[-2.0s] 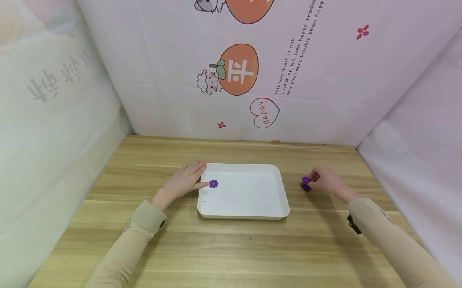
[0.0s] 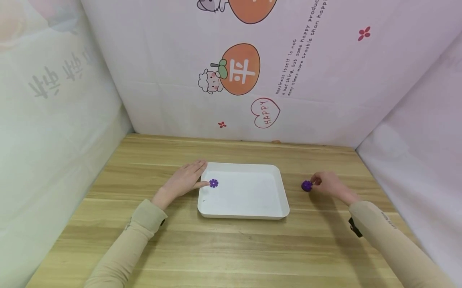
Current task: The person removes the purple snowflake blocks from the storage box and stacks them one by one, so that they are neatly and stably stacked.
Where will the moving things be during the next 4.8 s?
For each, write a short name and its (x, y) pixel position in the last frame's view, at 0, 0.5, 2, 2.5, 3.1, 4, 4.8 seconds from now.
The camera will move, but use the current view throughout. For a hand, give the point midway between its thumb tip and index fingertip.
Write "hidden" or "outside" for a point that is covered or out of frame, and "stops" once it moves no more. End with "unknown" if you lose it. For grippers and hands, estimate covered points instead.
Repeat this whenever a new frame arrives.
right hand: (316, 186) (315, 183) (247, 175) (231, 178) (220, 182) (218, 182) (225, 179)

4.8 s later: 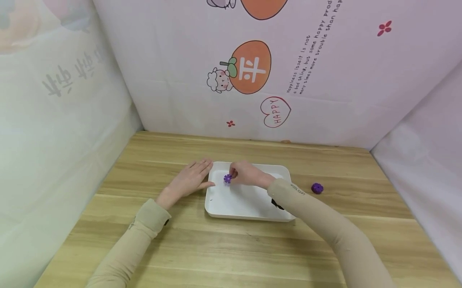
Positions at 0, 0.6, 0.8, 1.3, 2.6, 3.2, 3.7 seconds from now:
purple snowflake block: (227, 178) (254, 175) (264, 175) (282, 173) (315, 183) (317, 186) (317, 187)
right hand: (234, 180) (262, 177) (271, 177) (290, 176) (323, 186) (326, 188) (326, 189)

